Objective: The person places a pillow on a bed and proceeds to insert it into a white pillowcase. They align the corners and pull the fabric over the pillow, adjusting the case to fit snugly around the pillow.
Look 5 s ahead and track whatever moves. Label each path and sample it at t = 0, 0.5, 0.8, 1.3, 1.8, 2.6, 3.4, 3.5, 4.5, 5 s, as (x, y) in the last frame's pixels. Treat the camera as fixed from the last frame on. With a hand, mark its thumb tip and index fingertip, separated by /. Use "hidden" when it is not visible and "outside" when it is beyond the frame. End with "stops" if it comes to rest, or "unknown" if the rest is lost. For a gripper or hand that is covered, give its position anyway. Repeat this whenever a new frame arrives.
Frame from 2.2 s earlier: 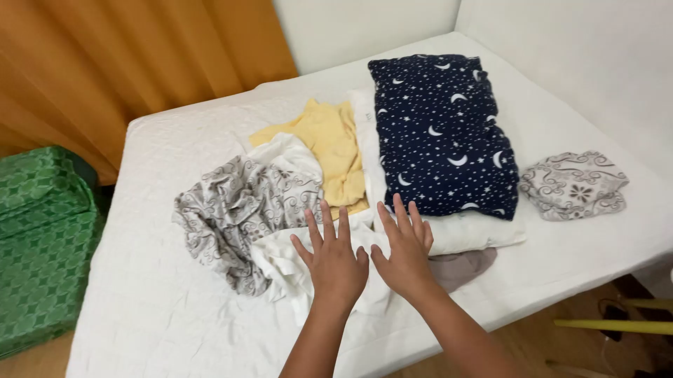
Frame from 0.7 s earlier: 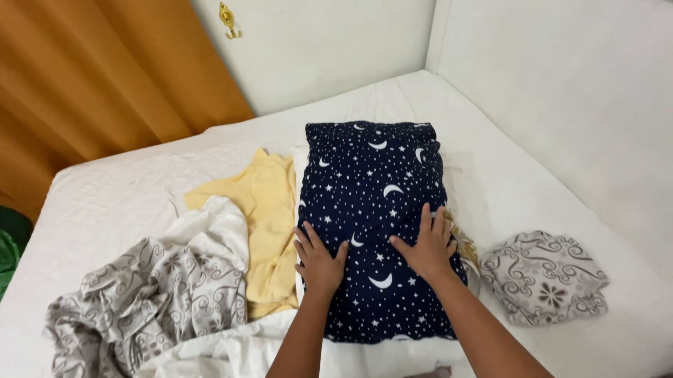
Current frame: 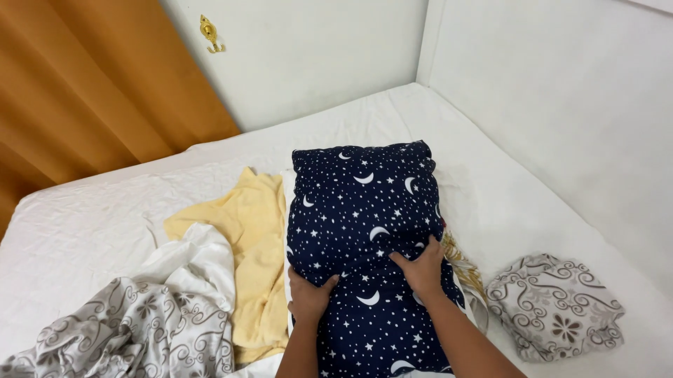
navy moon-and-star pillow: (368, 257) (367, 261) (372, 262) (393, 270) (438, 254) (565, 235) (605, 223) (587, 231) (592, 230) (592, 230)
white pillow with green logos: (288, 226) (288, 222) outside outside outside (542, 371) (590, 358) (582, 363) (604, 364) (604, 364)
left hand: (338, 279)/(290, 263) (340, 287)/(302, 275) (341, 288)/(312, 278) (342, 303)/(329, 293) (389, 280)/(373, 267) (514, 246)/(496, 227) (547, 241)/(524, 227) (531, 247)/(504, 235) (555, 280)/(516, 248) (456, 328)/(425, 288)
right hand: (390, 255)/(432, 236) (390, 275)/(423, 245) (393, 277)/(424, 241) (429, 286)/(435, 266) (469, 267)/(463, 253) (584, 233)/(568, 227) (633, 216)/(622, 208) (622, 224)/(611, 213) (585, 275)/(589, 230) (530, 317)/(533, 266)

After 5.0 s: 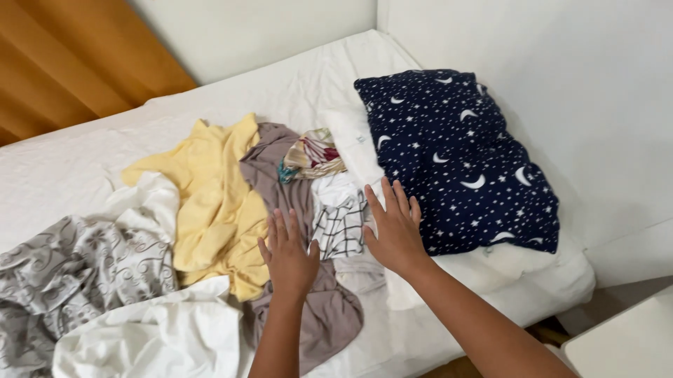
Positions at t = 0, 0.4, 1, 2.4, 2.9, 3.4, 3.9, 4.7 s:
white pillowcase: (334, 189) (334, 189) (334, 189) (326, 186) (313, 187) (293, 197) (241, 198) (199, 235)
left hand: (316, 242)/(289, 210) (269, 275)/(244, 239) (291, 252)/(270, 218) (293, 218)/(278, 192) (293, 227)/(268, 194) (283, 225)/(272, 192) (222, 206)/(235, 200) (108, 232)/(135, 217)
right hand: (364, 228)/(368, 187) (333, 261)/(338, 218) (329, 249)/(329, 212) (339, 199)/(337, 197) (291, 213)/(287, 206) (264, 215)/(262, 209) (229, 231)/(223, 202) (261, 247)/(254, 219)

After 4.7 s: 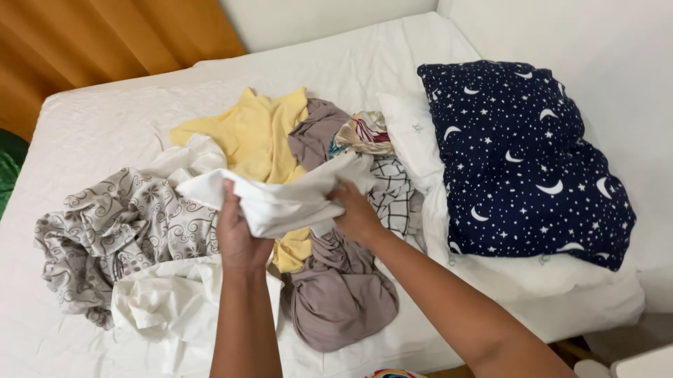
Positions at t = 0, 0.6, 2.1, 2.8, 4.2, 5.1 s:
white pillowcase: (284, 197) (299, 176) (285, 240) (286, 224) (293, 246) (289, 252)
left hand: (226, 185)/(246, 174) (292, 215)/(268, 175) (280, 229)/(289, 208) (220, 191)/(257, 190) (297, 209)/(303, 204) (286, 208)/(281, 211)
right hand: (331, 215)/(327, 190) (308, 207)/(303, 211) (313, 196)/(307, 195) (339, 191)/(356, 177) (312, 190)/(306, 194) (303, 199)/(297, 206)

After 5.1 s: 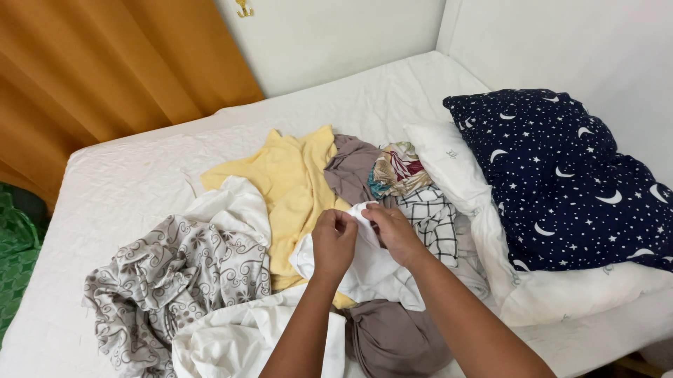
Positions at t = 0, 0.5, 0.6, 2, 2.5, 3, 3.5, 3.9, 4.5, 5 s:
white pillowcase: (363, 262) (349, 231) (352, 236) (345, 173) (319, 175) (328, 206) (343, 206) (371, 194) (379, 179) (377, 181)
left hand: (353, 219)/(348, 223) (280, 212)/(290, 201) (293, 207)/(303, 203) (298, 157)/(307, 146) (300, 191)/(283, 184) (330, 229)/(326, 232) (366, 211)/(368, 210) (425, 187)/(420, 198) (458, 147)/(446, 148) (450, 157)/(438, 156)
right hand: (368, 210)/(360, 218) (414, 197)/(406, 204) (405, 204)/(406, 203) (398, 139)/(373, 129) (383, 161)/(383, 150) (414, 194)/(410, 197) (433, 192)/(444, 174) (479, 166)/(489, 145) (510, 145)/(535, 123) (491, 161)/(537, 129)

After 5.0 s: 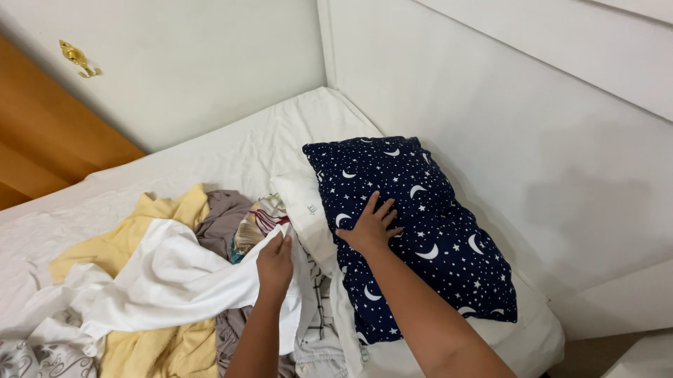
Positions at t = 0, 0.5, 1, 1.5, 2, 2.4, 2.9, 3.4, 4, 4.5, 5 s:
navy moon-and-star pillow: (412, 236) (401, 239) (352, 262) (222, 318) (205, 372) outside (181, 363) (188, 340) outside (237, 374) (236, 377)
white pillowcase: (195, 283) (183, 290) (167, 297) outside outside outside outside outside (68, 316) (87, 308) (99, 305)
left hand: (288, 237)/(282, 233) (265, 253)/(274, 254) (184, 283)/(197, 287) (11, 323)/(1, 315) (48, 337)/(66, 324) (21, 330)/(33, 324) (22, 342)/(17, 303) outside (131, 307)/(121, 316) (152, 324)/(142, 305) (67, 319)/(76, 312)
right hand: (337, 234)/(381, 192) (355, 229)/(367, 204) (318, 244)/(313, 211) (232, 293)/(222, 253) (151, 348)/(166, 274) (97, 330)/(123, 264) (170, 301)/(174, 270) (182, 297)/(185, 270) (195, 333)/(202, 285) (226, 323)/(232, 296) (235, 322)/(235, 302)

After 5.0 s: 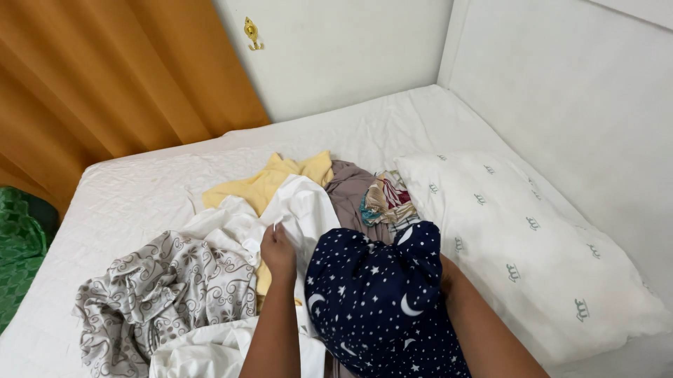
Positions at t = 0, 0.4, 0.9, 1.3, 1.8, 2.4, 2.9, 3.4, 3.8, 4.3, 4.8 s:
navy moon-and-star pillow: (381, 305) (373, 296) (377, 290) (378, 303) (380, 297) (378, 292) (383, 287) (379, 287) (383, 291) (386, 297) (376, 298)
white pillowcase: (297, 223) (280, 214) (299, 218) (291, 218) (304, 214) (307, 208) (302, 214) (292, 218) (296, 220) (321, 229) (297, 238)
left hand: (279, 226)/(279, 225) (318, 192)/(324, 189) (297, 183)/(305, 204) (353, 210)/(341, 239) (340, 229)/(321, 257) (298, 225)/(293, 213) (277, 227)/(274, 231) (326, 229)/(326, 233) (332, 227)/(334, 226) (361, 255)/(362, 237) (366, 271)/(330, 241)
right hand: (394, 258)/(389, 245) (386, 253)/(381, 242) (383, 255)/(382, 237) (351, 260)/(350, 245) (372, 249)/(369, 236) (389, 240)/(382, 240) (401, 239)/(397, 236) (377, 240)/(376, 220) (339, 273)/(337, 246) (367, 233)/(366, 222) (377, 251)/(395, 237)

